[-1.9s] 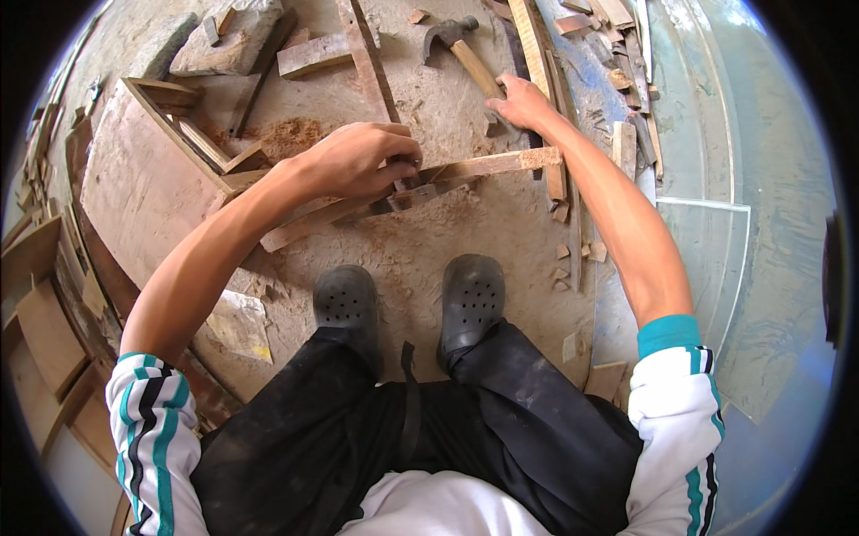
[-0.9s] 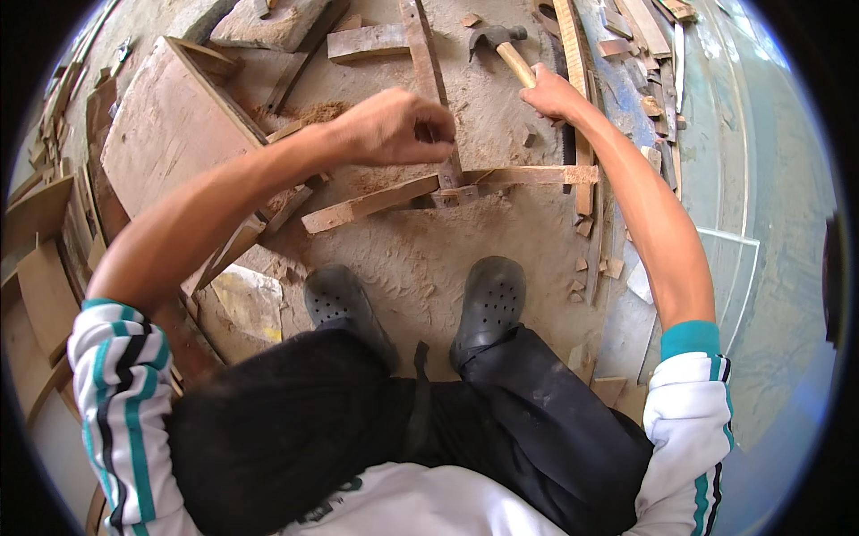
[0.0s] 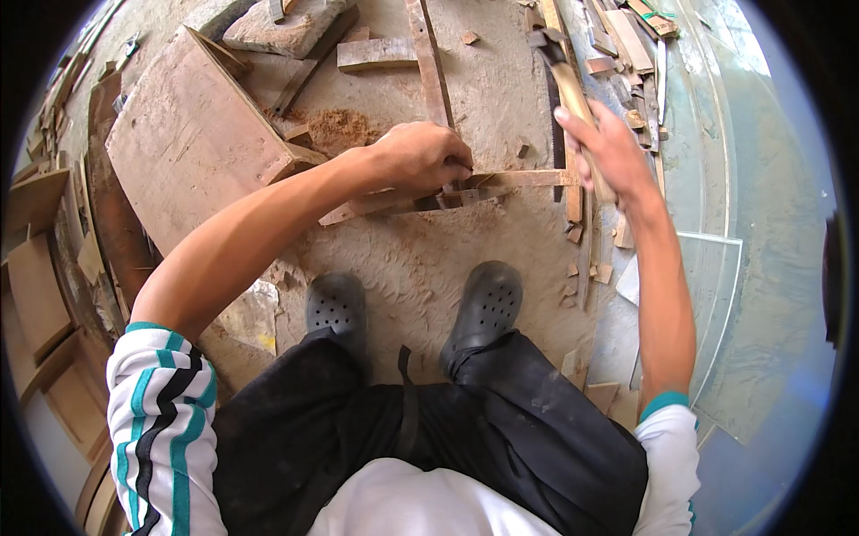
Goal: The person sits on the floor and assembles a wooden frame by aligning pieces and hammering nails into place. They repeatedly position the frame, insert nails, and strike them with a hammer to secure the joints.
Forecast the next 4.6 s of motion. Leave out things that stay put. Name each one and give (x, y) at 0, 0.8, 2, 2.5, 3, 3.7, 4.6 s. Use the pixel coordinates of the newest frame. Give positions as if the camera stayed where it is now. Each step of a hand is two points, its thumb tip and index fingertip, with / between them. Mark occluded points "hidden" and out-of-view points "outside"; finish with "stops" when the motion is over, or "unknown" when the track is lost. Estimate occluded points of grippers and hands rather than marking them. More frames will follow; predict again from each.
claw hammer with wooden handle: (570, 94) (553, 175) (554, 180) (550, 182) (552, 187) (551, 185) (558, 181)
right hand: (555, 115)/(561, 118) (535, 204)/(540, 187) (538, 209)/(544, 190) (535, 212)/(542, 193) (535, 214)/(542, 194) (537, 216)/(539, 198) (542, 209)/(539, 192)

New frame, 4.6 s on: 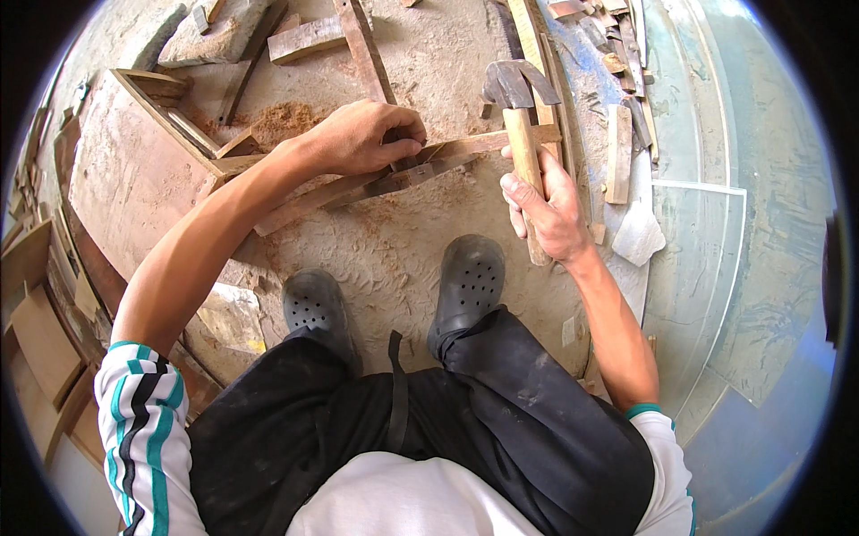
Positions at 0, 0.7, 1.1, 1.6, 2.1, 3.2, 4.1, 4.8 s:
claw hammer with wooden handle: (522, 142) (519, 147) (518, 144) (514, 142) (514, 145) (523, 140) (512, 170) (512, 193)
right hand: (505, 177)/(503, 157) (504, 184)/(504, 161) (506, 182)/(505, 160) (503, 180)/(502, 159) (500, 181)/(499, 160) (505, 175)/(509, 157) (498, 209)/(491, 195) (485, 223)/(489, 222)

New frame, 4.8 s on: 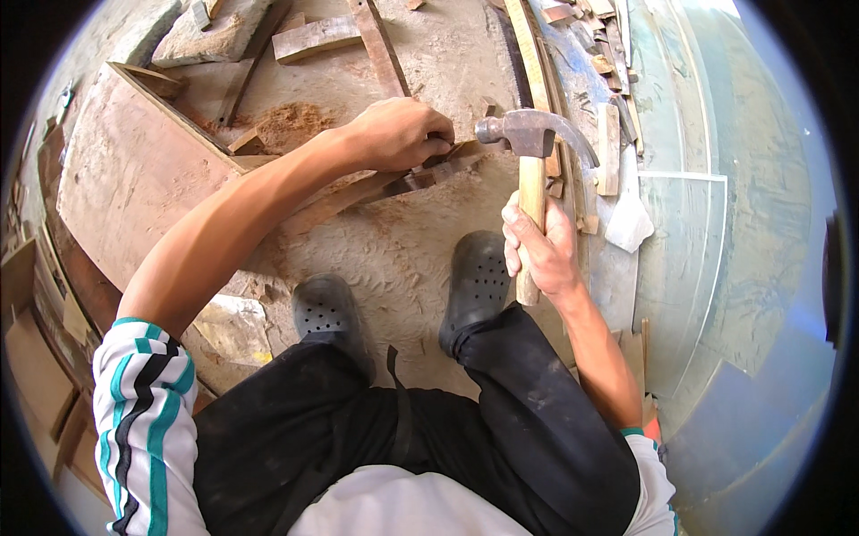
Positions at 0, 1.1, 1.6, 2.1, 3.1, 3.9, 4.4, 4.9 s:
claw hammer with wooden handle: (532, 184) (539, 168) (522, 175) (515, 179) (520, 185) (539, 175) (501, 184) (534, 171)
right hand: (509, 212)/(509, 211) (517, 191)/(513, 194) (496, 197)/(498, 207) (493, 204)/(498, 212) (496, 204)/(496, 210) (514, 192)/(512, 199) (483, 208)/(489, 214) (506, 195)/(507, 199)

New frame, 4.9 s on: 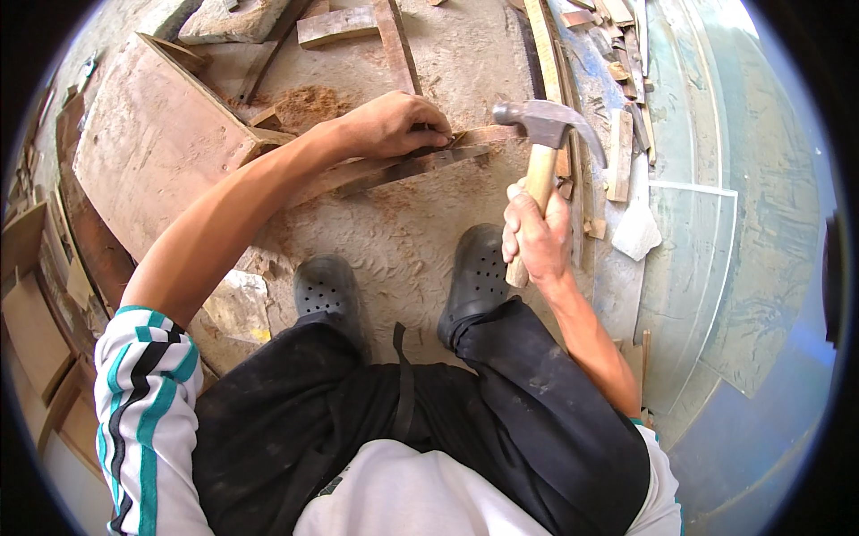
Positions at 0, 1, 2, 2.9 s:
claw hammer with wooden handle: (541, 170) (584, 128) (602, 140) (532, 215)
left hand: (443, 143)/(445, 135) (384, 190)/(366, 147) (374, 189)/(364, 150) (399, 147)/(366, 131)
right hand: (511, 191)/(512, 196) (544, 134)/(560, 134) (575, 136)/(583, 133) (552, 216)/(561, 209)

